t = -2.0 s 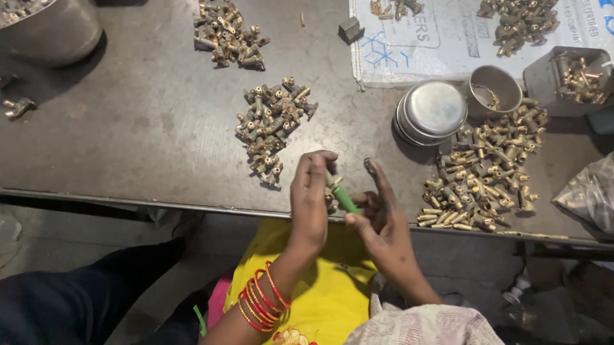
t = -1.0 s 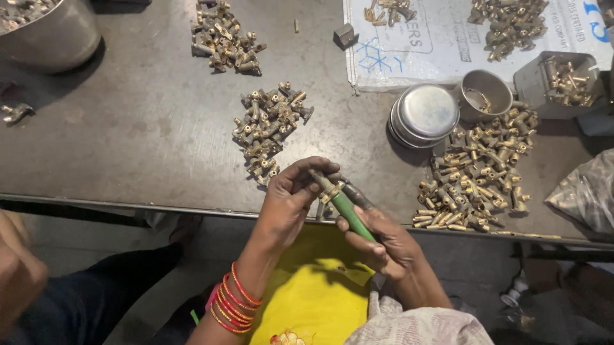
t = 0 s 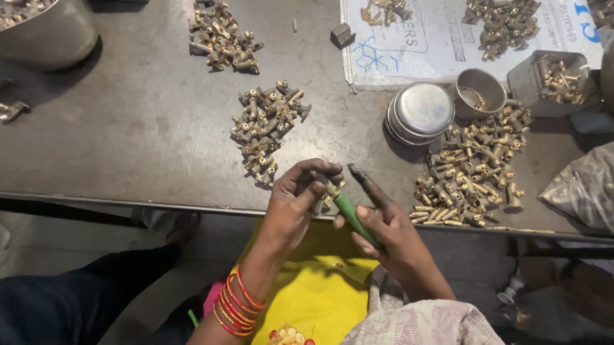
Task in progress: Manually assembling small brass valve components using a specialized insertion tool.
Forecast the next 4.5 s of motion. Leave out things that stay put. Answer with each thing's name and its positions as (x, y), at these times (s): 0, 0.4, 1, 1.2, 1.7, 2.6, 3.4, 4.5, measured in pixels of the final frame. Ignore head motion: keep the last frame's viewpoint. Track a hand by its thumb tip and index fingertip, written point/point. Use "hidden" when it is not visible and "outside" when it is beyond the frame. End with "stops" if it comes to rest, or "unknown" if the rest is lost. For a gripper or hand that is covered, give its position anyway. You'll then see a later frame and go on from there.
green-handled insertion tool: (353, 217) (351, 215) (344, 237) (350, 249) (349, 248) (334, 218) (353, 202) (402, 159)
small brass valve body: (326, 184) (291, 168) hidden hidden hidden (298, 176) (328, 181) (388, 146)
left hand: (324, 183)/(326, 167) (290, 164)/(295, 148) (348, 206)/(354, 204) (357, 209)/(363, 212) (356, 209)/(359, 213) (283, 151)/(301, 151) (326, 182)/(328, 164) (277, 165)/(275, 148)
right hand: (359, 211)/(359, 172) (363, 210)/(354, 185) (350, 212)/(374, 154) (341, 212)/(369, 151) (334, 209)/(339, 165) (343, 225)/(360, 173) (350, 211)/(373, 160) (406, 171)/(409, 129)

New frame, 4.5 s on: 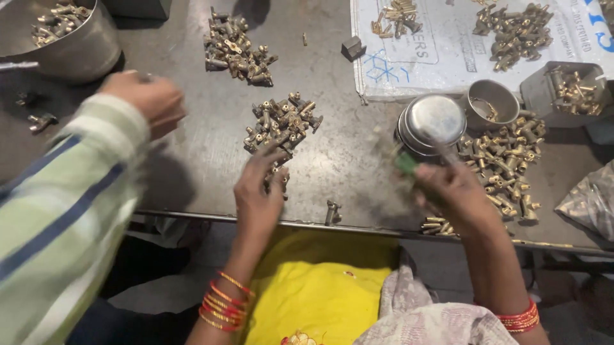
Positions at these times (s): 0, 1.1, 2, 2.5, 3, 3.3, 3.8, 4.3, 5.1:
green-handled insertion tool: (408, 166) (371, 197) (340, 203) (353, 199) (356, 209) (354, 219) (345, 234) (350, 245) (350, 237)
small brass valve body: hidden (255, 157) (310, 176) (326, 180) (316, 207) (322, 206) hidden hidden (334, 209)
left hand: (285, 171)/(283, 154) (252, 159)/(262, 145) (309, 186)/(306, 178) (329, 180)/(316, 159) (322, 210)/(323, 194) (343, 200)/(348, 196) (347, 197)/(350, 201) (354, 204)/(360, 210) (354, 204)/(360, 203)
right hand: (412, 178)/(415, 136) (376, 208)/(382, 168) (344, 214)/(352, 167) (358, 208)/(364, 167) (364, 216)/(378, 171) (359, 221)/(366, 174) (367, 221)/(356, 170) (336, 213)/(362, 155) (371, 186)/(362, 145)

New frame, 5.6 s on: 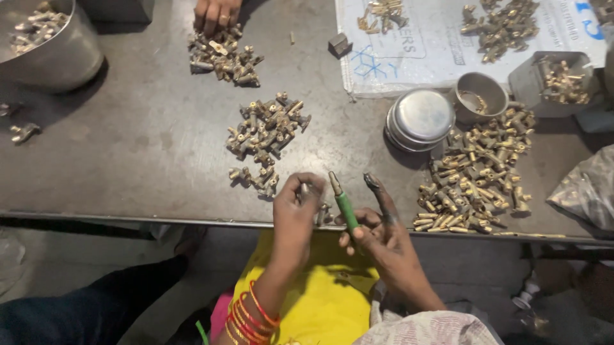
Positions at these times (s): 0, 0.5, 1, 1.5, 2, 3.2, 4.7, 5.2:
green-handled insertion tool: (347, 212) (345, 212) (354, 205) (352, 230) (349, 216) (342, 209) (336, 230) (347, 267)
small brass valve body: (305, 194) (317, 192) (326, 186) (285, 167) (311, 184) hidden hidden hidden
small brass valve body: hidden hidden hidden hidden hidden (270, 182) (312, 226) hidden
left hand: (321, 185)/(321, 184) (319, 174)/(323, 169) (325, 187)/(329, 168) (285, 174)/(279, 150) (307, 184)/(311, 166) (254, 178)/(264, 170) (333, 222)/(336, 210) (354, 228)/(359, 230)
right hand: (354, 231)/(371, 181) (351, 228)/(370, 177) (361, 218)/(375, 173) (370, 229)/(349, 242) (358, 228)/(373, 179) (352, 219)/(360, 176) (345, 241)/(356, 187) (339, 232)/(368, 166)

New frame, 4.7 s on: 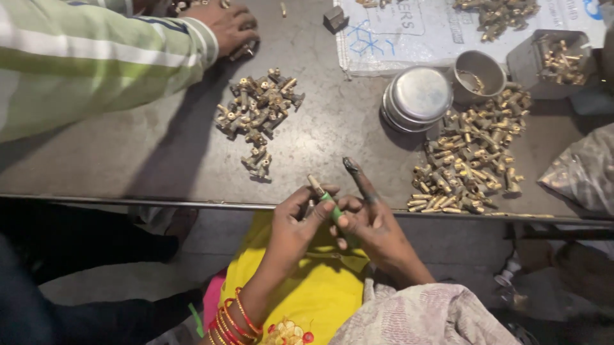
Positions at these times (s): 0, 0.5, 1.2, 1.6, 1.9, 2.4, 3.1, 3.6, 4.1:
green-handled insertion tool: (333, 211) (345, 248) (339, 252) (341, 225) (341, 202) (330, 204) (338, 207) (345, 207) (350, 210)
small brass valve body: (309, 207) hidden hidden (321, 197) (308, 189) (301, 176) (318, 175) (320, 175) (278, 147)
left hand: (331, 203)/(333, 191) (353, 209)/(357, 211) (353, 206)/(357, 210) (348, 195)/(351, 195) (336, 181)/(328, 180) (280, 151)/(301, 151) (311, 159)/(316, 147) (317, 173)/(323, 153) (272, 146)/(266, 121)
right hand: (343, 222)/(354, 168) (337, 213)/(370, 145) (337, 194)/(335, 164) (354, 194)/(363, 145) (345, 210)/(361, 163) (336, 221)/(352, 167) (345, 212)/(354, 161) (352, 208)/(362, 159) (363, 210)/(361, 166)

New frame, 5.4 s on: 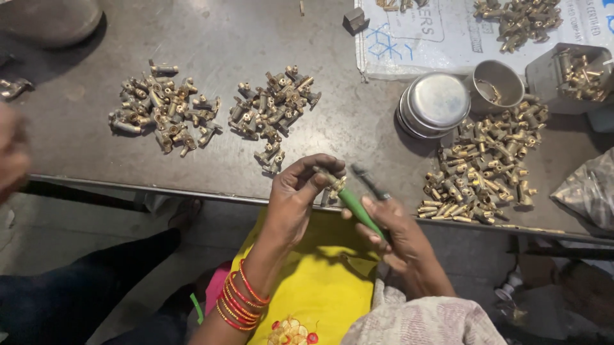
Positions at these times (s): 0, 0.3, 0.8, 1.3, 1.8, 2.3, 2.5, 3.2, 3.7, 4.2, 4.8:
green-handled insertion tool: (359, 212) (347, 197) (352, 213) (349, 205) (371, 201) (350, 198) (340, 195) (356, 202) (348, 211) (359, 251) (350, 253)
small brass valve body: (330, 179) (325, 179) (292, 161) (331, 187) (344, 195) hidden hidden hidden hidden hidden hidden
small brass valve body: hidden hidden hidden hidden hidden (301, 164) (314, 173) (292, 174) (317, 199) hidden hidden
left hand: (325, 174)/(330, 161) (321, 173)/(324, 160) (286, 161)/(285, 144) (325, 183)/(329, 170) (291, 171)/(295, 158) (300, 154)/(293, 153) (315, 167)/(310, 163) (297, 174)/(287, 149) (342, 196)/(349, 185) (367, 211)/(370, 214) (361, 209)/(366, 214)
right hand: (364, 201)/(368, 171) (352, 204)/(380, 158) (362, 206)/(368, 170) (354, 212)/(371, 162) (387, 202)/(382, 160) (359, 206)/(369, 166) (351, 204)/(360, 162) (354, 211)/(379, 161) (362, 224)/(364, 168) (337, 231)/(380, 154) (345, 198)/(345, 170)

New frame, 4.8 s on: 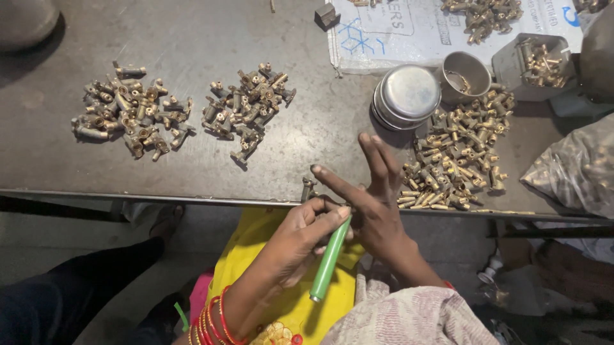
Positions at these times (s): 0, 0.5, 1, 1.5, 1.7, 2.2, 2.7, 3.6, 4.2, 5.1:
green-handled insertion tool: (330, 255) (326, 218) (325, 212) (323, 203) (329, 206) (342, 214) (339, 207) (342, 212) (349, 184) (328, 195)
small brass valve body: hidden (302, 198) (281, 176) (307, 176) (308, 178) (311, 182) (284, 165) (314, 206) hidden hidden
small brass valve body: (243, 155) (243, 155) (243, 155) (243, 155) (243, 155) (243, 155) (243, 155) (243, 155) (261, 169) (296, 181)
left hand: (339, 210)/(345, 214) (328, 191)/(328, 190) (269, 150)/(287, 154) (303, 166)/(308, 155) (300, 171)/(307, 149) (309, 178)/(315, 161) (277, 162)/(278, 144) (299, 188)/(308, 178) (265, 163)/(258, 152) (304, 178)/(291, 165)
right hand: (323, 199)/(320, 171) (342, 215)/(351, 172) (334, 222)/(347, 171) (334, 215)/(351, 164) (339, 214)/(349, 163) (351, 205)/(327, 181) (349, 212)/(362, 160) (350, 225)/(341, 178) (355, 200)/(375, 155) (335, 206)/(331, 166)

